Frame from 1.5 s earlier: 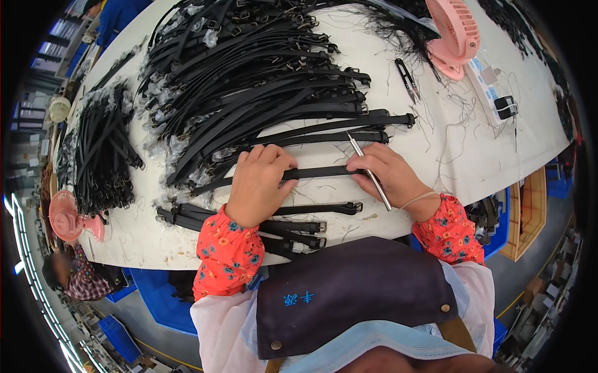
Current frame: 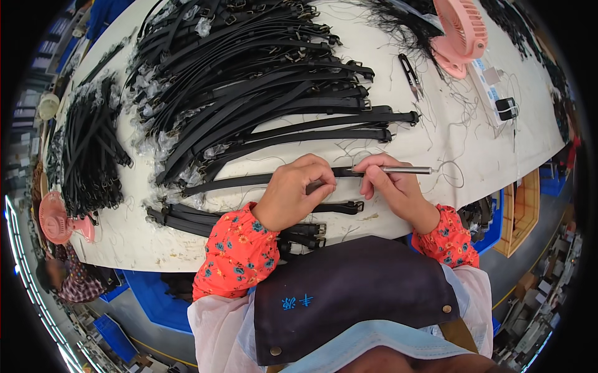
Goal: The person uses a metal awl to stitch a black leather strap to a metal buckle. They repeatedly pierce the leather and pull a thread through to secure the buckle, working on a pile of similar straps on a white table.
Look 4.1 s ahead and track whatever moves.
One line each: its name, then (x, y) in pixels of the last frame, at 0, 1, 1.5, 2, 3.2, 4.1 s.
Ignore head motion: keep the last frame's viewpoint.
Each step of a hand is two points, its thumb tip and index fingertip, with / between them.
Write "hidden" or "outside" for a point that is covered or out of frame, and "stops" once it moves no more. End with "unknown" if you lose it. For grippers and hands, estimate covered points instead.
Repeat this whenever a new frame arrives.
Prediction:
metal awl: (391, 170) (392, 171) (391, 169) (387, 171) (391, 174) (354, 188)
left hand: (329, 188)/(329, 182) (329, 198)/(331, 190) (330, 179)/(333, 173) (331, 177)/(332, 172) (319, 164)/(316, 163) (268, 130)/(270, 130)
right hand: (369, 170)/(356, 170) (369, 170)/(356, 169) (370, 170)/(356, 170) (366, 173)/(354, 173) (368, 175)/(354, 174) (332, 190)/(320, 177)

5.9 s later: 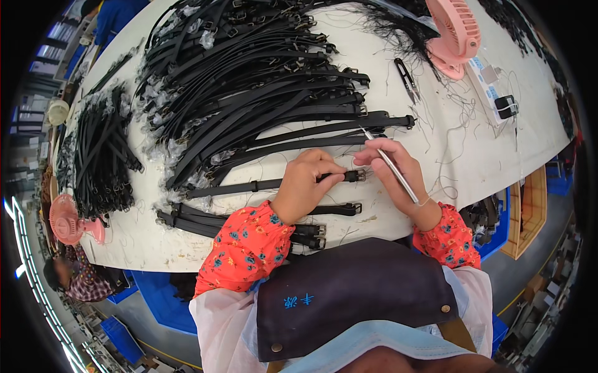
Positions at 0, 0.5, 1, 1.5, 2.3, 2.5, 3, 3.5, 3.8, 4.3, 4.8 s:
metal awl: (391, 166) (391, 170) (381, 174) (381, 175) (381, 177) (380, 177) (378, 178) (396, 157) (387, 171) (427, 173) (410, 175)
black leather strap with buckle: (276, 184) (272, 187) (272, 187) (272, 187) (273, 187) (273, 187) (272, 188) (271, 211) (276, 208) stops
black leather strap with buckle: (297, 144) (297, 144) (297, 144) (297, 144) (297, 144) (297, 144) (297, 144) (299, 144) (298, 159) (300, 164) (302, 164)
left hand: (339, 180)/(341, 168) (331, 175)/(331, 173) (331, 182)/(330, 180) (331, 184)/(331, 182) (331, 188)/(331, 181) (330, 189)/(331, 184) (328, 190)/(328, 188) (330, 213)/(337, 201) (343, 176)/(349, 168) (358, 176)/(372, 161) (357, 172)/(361, 168)
right hand: (373, 163)/(367, 146) (370, 172)/(356, 175) (361, 177)/(350, 178) (361, 178)/(351, 179) (361, 180)/(352, 184) (360, 181)/(351, 185) (359, 181)/(350, 185) (386, 150)/(382, 139) (378, 176)/(373, 160) (412, 163)/(404, 146) (390, 174)/(379, 176)

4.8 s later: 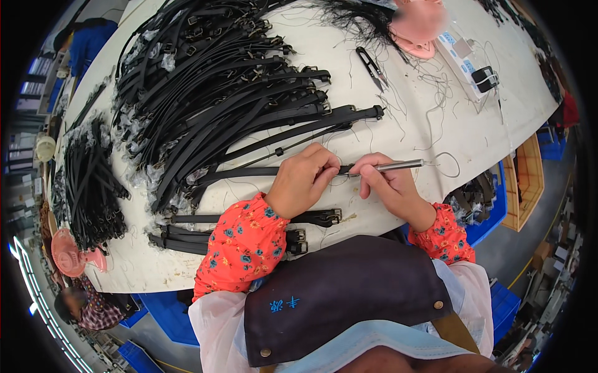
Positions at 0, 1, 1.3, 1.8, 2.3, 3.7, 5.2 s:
right hand: (363, 170)/(354, 173) (364, 166)/(354, 167) (362, 167)/(353, 167) (361, 167)/(352, 168) (368, 165)/(357, 166) (366, 167)/(354, 170) (370, 161)/(358, 162)

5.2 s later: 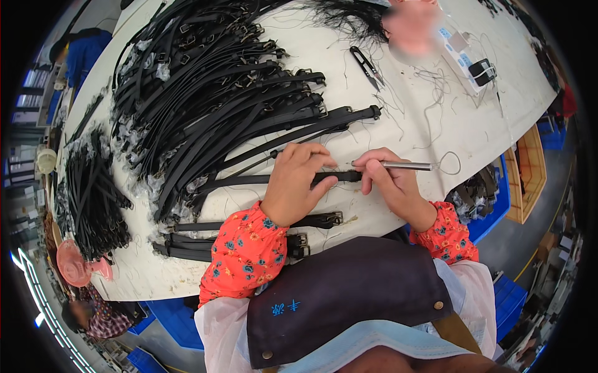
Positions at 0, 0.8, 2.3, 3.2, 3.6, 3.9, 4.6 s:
metal awl: (392, 165) (386, 170) (383, 173) (385, 174) (383, 175) (383, 175) (385, 182)
right hand: (369, 163)/(357, 163) (366, 166)/(354, 156) (364, 174)/(352, 175) (365, 174)/(353, 173) (363, 175)/(351, 174) (362, 174)/(351, 174) (363, 179)/(351, 173)

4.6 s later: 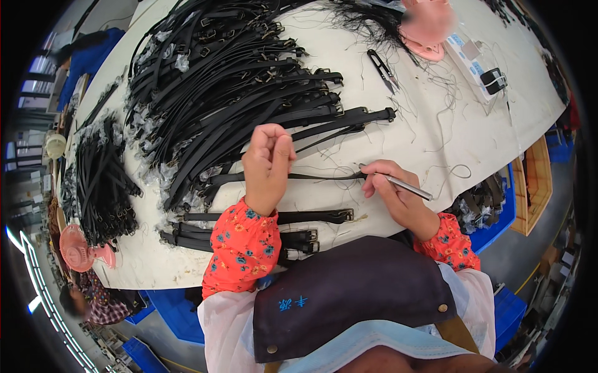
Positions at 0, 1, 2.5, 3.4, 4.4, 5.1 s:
metal awl: (396, 182) (416, 178) (396, 181) (395, 180) (410, 179) (405, 180)
black leather strap with buckle: (292, 176) (295, 198) stops
black leather strap with buckle: (296, 151) (293, 174) (294, 181) (293, 181) (295, 171) (293, 172)
left hand: (285, 136)/(285, 136) (340, 173)/(341, 159) (350, 174)/(348, 169) (347, 175)/(345, 174) (339, 177)/(340, 173) (344, 180)/(345, 174)
right hand: (375, 178)/(364, 172) (399, 170)/(385, 159) (378, 179)/(367, 181) (378, 179)/(366, 178) (389, 173)/(375, 164) (383, 177)/(369, 172)

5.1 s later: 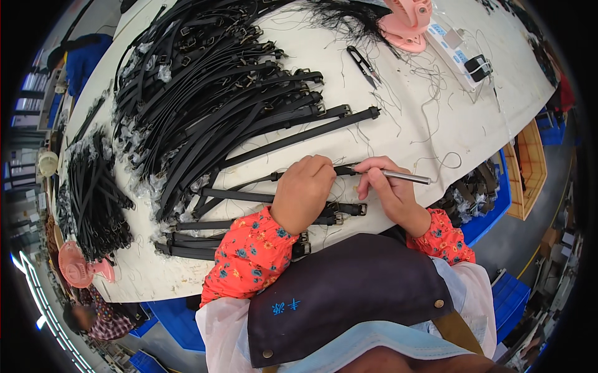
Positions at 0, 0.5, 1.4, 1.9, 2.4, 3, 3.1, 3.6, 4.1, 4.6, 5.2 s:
metal awl: (392, 174) (383, 177) (382, 177) (382, 179) (387, 177) (392, 141) (385, 134) (382, 169) (412, 169) (404, 168) (395, 170)
black leather strap with buckle: (278, 175) (278, 178) (278, 177) (278, 177) (277, 174) (277, 209) stops
black leather strap with buckle: (298, 138) (298, 138) (298, 138) (298, 138) (298, 138) (299, 137) (295, 139) (291, 168) stops
left hand: (331, 179)/(332, 173) (330, 177)/(329, 173) (329, 168)/(331, 161) (322, 158)/(322, 156) (270, 158)/(268, 142) (295, 204)/(299, 197) (304, 197)/(310, 182) (334, 170)/(336, 156) (348, 174)/(358, 158) (349, 163)/(350, 161) (348, 167)/(347, 163)
right hand: (370, 173)/(356, 170) (363, 177)/(351, 175) (362, 176)/(350, 173) (361, 177)/(348, 174) (367, 175)/(353, 167) (379, 137)/(374, 122) (373, 136)/(368, 122) (366, 176)/(365, 160) (394, 164)/(390, 147) (381, 168)/(370, 170) (374, 171)/(366, 171)

